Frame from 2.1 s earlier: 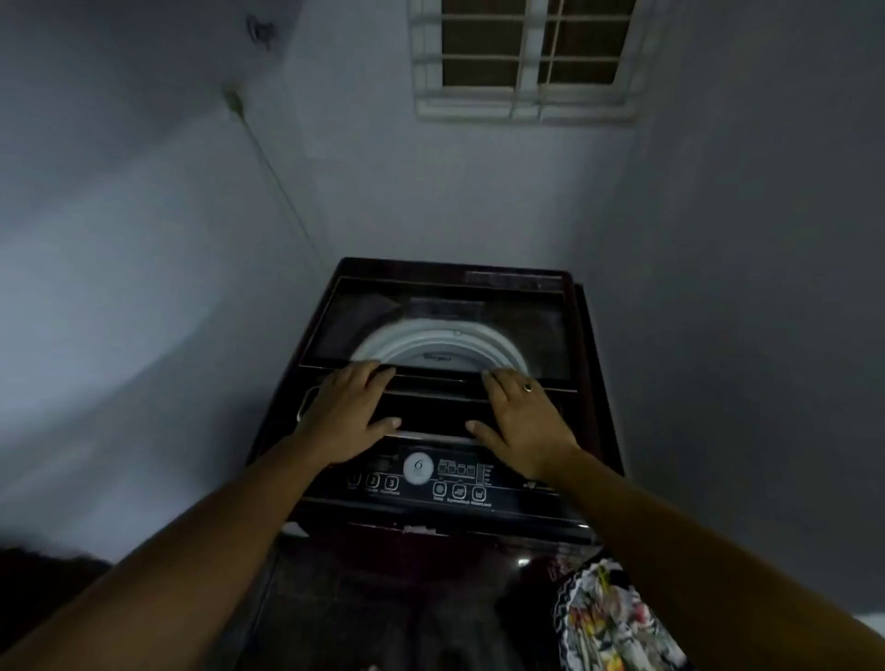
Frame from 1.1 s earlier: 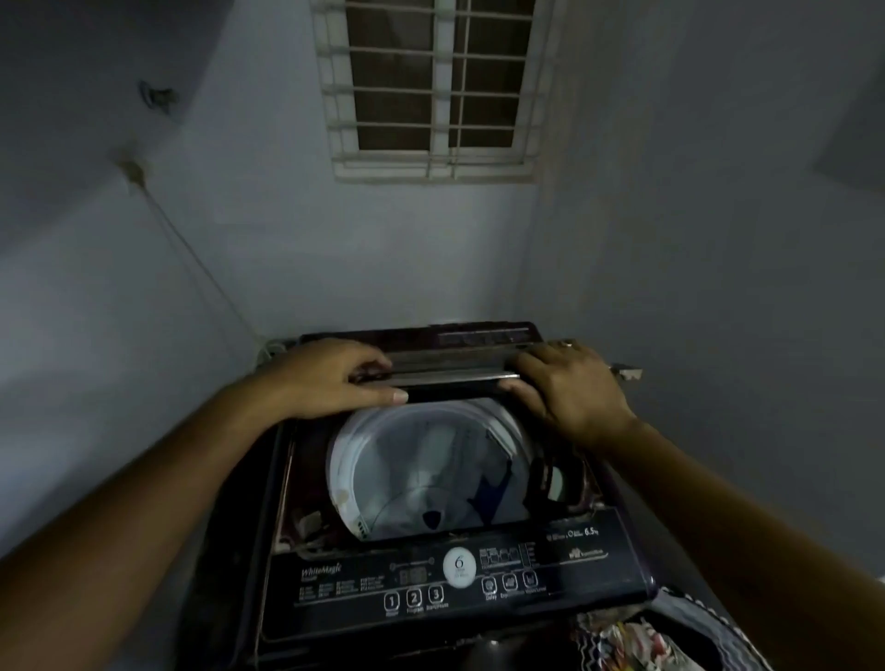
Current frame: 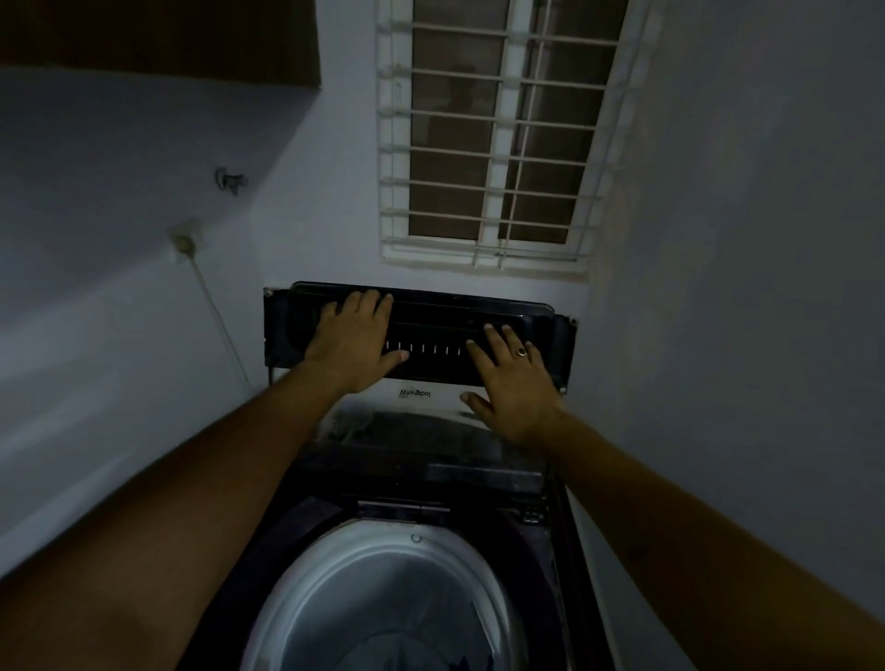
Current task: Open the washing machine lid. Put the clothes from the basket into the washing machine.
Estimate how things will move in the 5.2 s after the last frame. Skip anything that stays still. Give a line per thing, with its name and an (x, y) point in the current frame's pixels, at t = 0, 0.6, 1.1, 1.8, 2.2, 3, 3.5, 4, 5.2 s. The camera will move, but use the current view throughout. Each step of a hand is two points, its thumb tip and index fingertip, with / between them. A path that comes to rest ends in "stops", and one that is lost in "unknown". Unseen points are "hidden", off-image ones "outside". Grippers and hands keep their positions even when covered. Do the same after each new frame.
glass washing machine lid: (418, 393) (391, 423) hidden hidden hidden hidden hidden hidden hidden
left hand: (407, 351)/(386, 293) (400, 375)/(393, 305) (488, 458)/(499, 366) outside outside outside outside outside outside
right hand: (465, 392)/(474, 340) (473, 389)/(483, 339) (563, 496)/(602, 430) outside outside outside outside outside unknown

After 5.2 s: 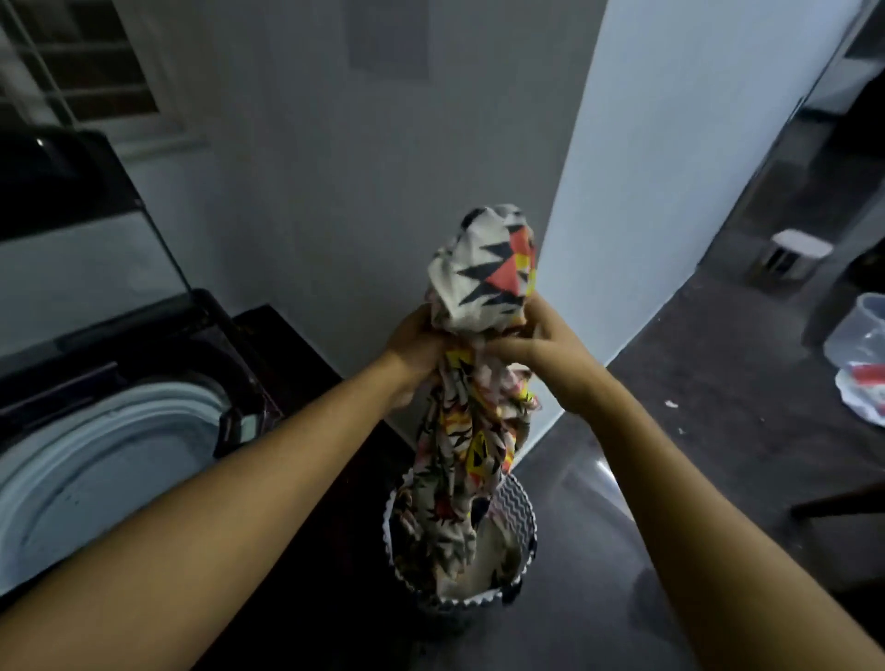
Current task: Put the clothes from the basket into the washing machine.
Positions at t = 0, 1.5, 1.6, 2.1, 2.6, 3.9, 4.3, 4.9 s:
colorful patterned cloth: (473, 380) (492, 200) (476, 213) (473, 277) (450, 243) (154, 180) outside (150, 460)
left hand: (482, 339)/(475, 319) (506, 55)/(483, 32) (454, 75)/(406, 25) (451, 198)/(432, 189) (389, 119)/(353, 97) (106, 140)/(53, 115) outside (96, 463)/(77, 467)
right hand: (479, 352)/(486, 297) (500, 326)/(488, 317) (532, 280)/(516, 269) (492, 217)/(482, 156) (532, 242)/(513, 238) (253, 156)/(214, 155) (66, 293)/(66, 289) (177, 427)/(187, 413)

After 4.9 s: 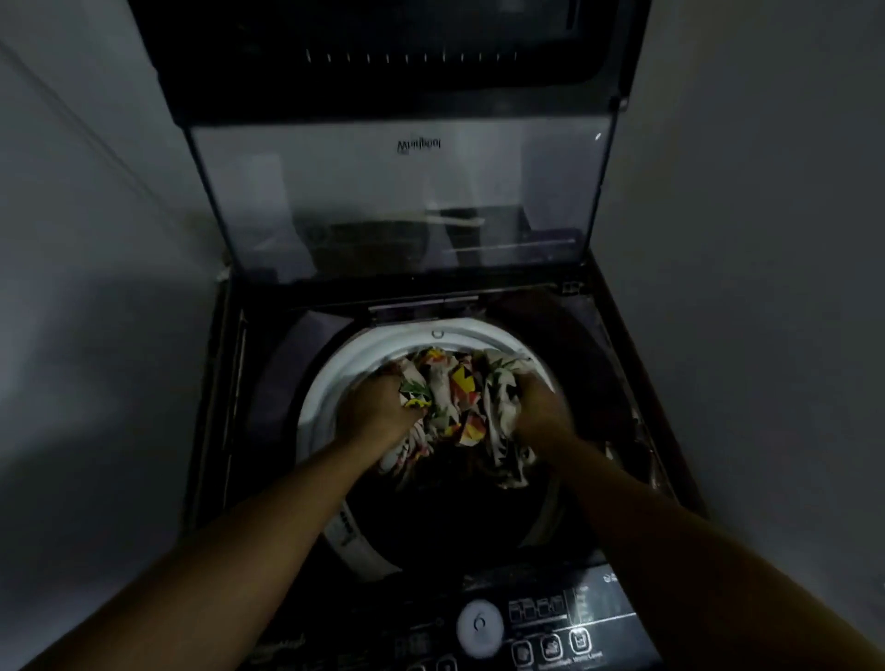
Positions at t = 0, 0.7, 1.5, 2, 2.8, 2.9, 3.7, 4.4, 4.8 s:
colorful patterned cloth: (456, 412) (444, 418) (428, 420) (419, 421) stops
dark navy garment: (674, 612) (674, 612) (674, 612) (674, 612) (681, 597) (690, 602) outside outside outside
left hand: (428, 409)/(405, 395) (412, 410)/(389, 378) (805, 462)/(794, 411) (811, 609)/(808, 584) (655, 633)/(652, 598) (655, 633)/(650, 594) outside/(778, 649) outside outside
right hand: (500, 399)/(505, 380) (469, 414)/(476, 407) (863, 480)/(828, 445) (870, 665)/(850, 643) (698, 641)/(701, 639) (729, 638)/(736, 644) outside outside outside

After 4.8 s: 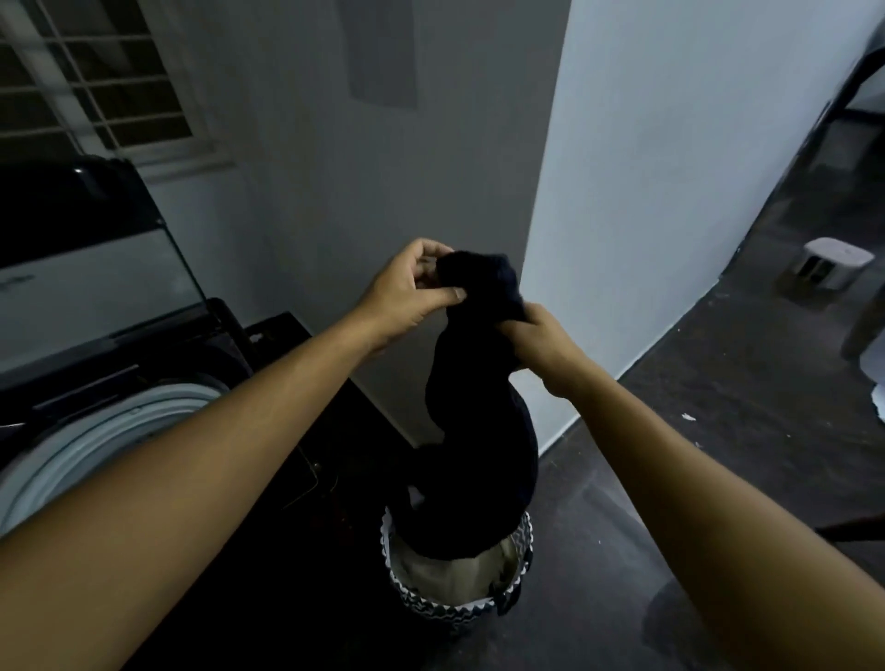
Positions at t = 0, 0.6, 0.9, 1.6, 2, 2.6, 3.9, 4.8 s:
dark navy garment: (473, 415) (483, 324) (481, 312) (448, 250) (395, 237) (32, 257) (166, 519) (160, 458)
left hand: (462, 298)/(453, 265) (476, 222)/(476, 221) (431, 261)/(415, 290) (439, 175)/(414, 148) (348, 129)/(330, 110) outside (100, 543)/(121, 531) (219, 339)/(235, 326)
right hand: (502, 331)/(485, 326) (488, 360)/(506, 320) (544, 289)/(523, 259) (464, 349)/(491, 291) (450, 319)/(439, 320) (172, 197)/(165, 217) (200, 483)/(213, 477) (268, 326)/(269, 332)

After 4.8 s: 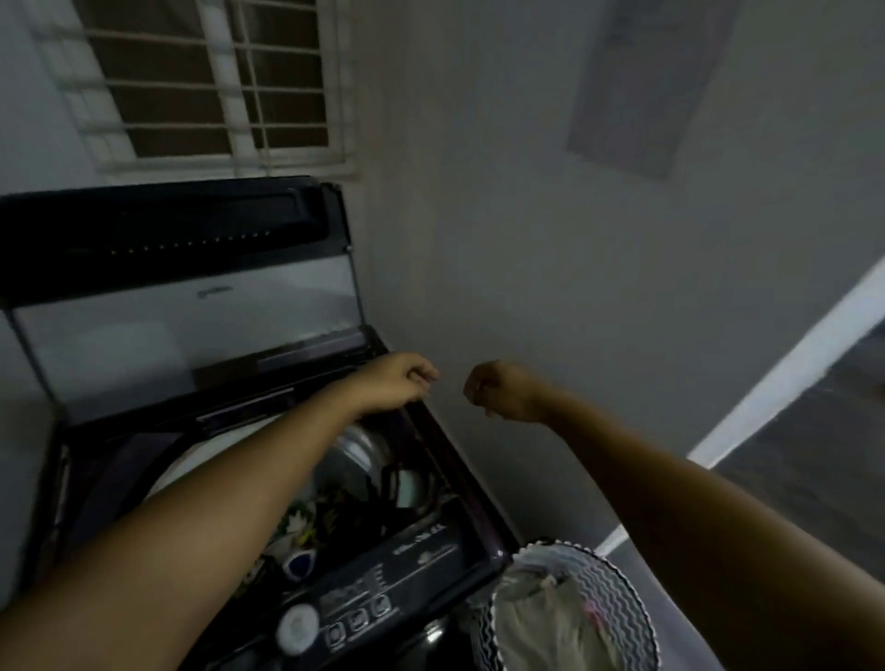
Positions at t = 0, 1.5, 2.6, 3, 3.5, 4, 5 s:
beige garment: (550, 625) (552, 628) (608, 609) (612, 618) (656, 610) (656, 611) (771, 558)
left hand: (422, 398)/(433, 382) (541, 639)/(536, 632) (576, 609)/(575, 612) (614, 573)/(610, 581) (617, 548)/(618, 542) (608, 542)/(625, 549) (763, 524)/(694, 446)
right hand: (477, 394)/(472, 397) (569, 640)/(574, 636) (631, 562)/(608, 566) (644, 624)/(636, 595) (689, 548)/(679, 562) (690, 566)/(676, 559) (754, 454)/(745, 450)

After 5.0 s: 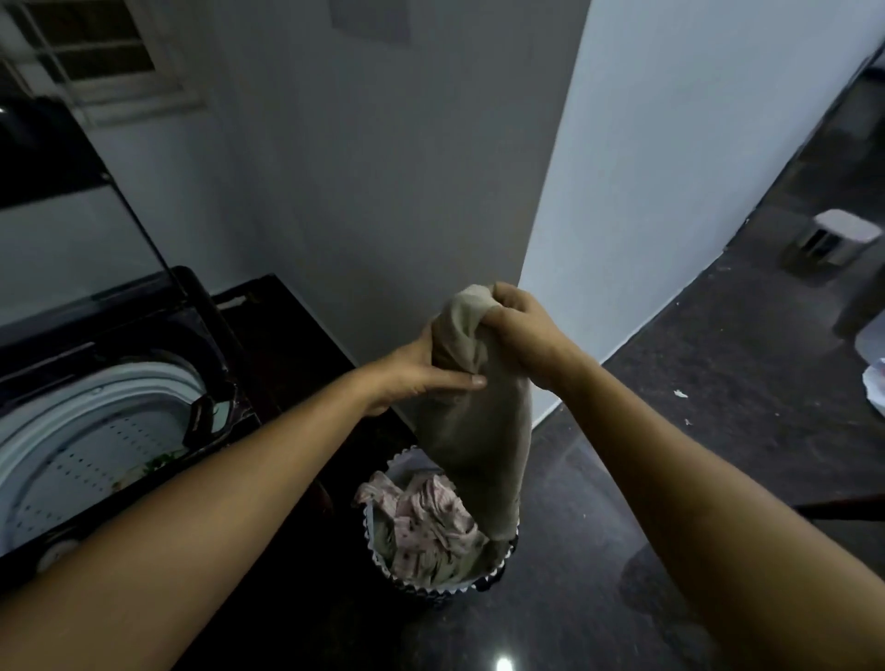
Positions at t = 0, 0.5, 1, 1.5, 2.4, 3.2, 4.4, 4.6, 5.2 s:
beige garment: (477, 408) (459, 327) (445, 272) (346, 288) outside (41, 477) hidden hidden hidden
pink striped garment: (426, 526) (426, 526) (426, 526) (426, 526) (426, 526) (426, 526) (425, 514) (420, 522) (440, 541)
left hand: (482, 380)/(457, 324) (461, 241)/(461, 243) (405, 167)/(410, 173) (302, 219)/(305, 221) outside (32, 414)/(48, 398) (417, 496)/(417, 485) (416, 515)/(401, 497) (426, 550)/(435, 523)
right hand: (474, 318)/(469, 316) (470, 354)/(501, 313) (472, 317)/(510, 282) (449, 269)/(419, 264) (89, 372)/(84, 380) (116, 397)/(113, 389) (451, 495)/(457, 485) (437, 501)/(453, 472) (468, 514)/(459, 515)

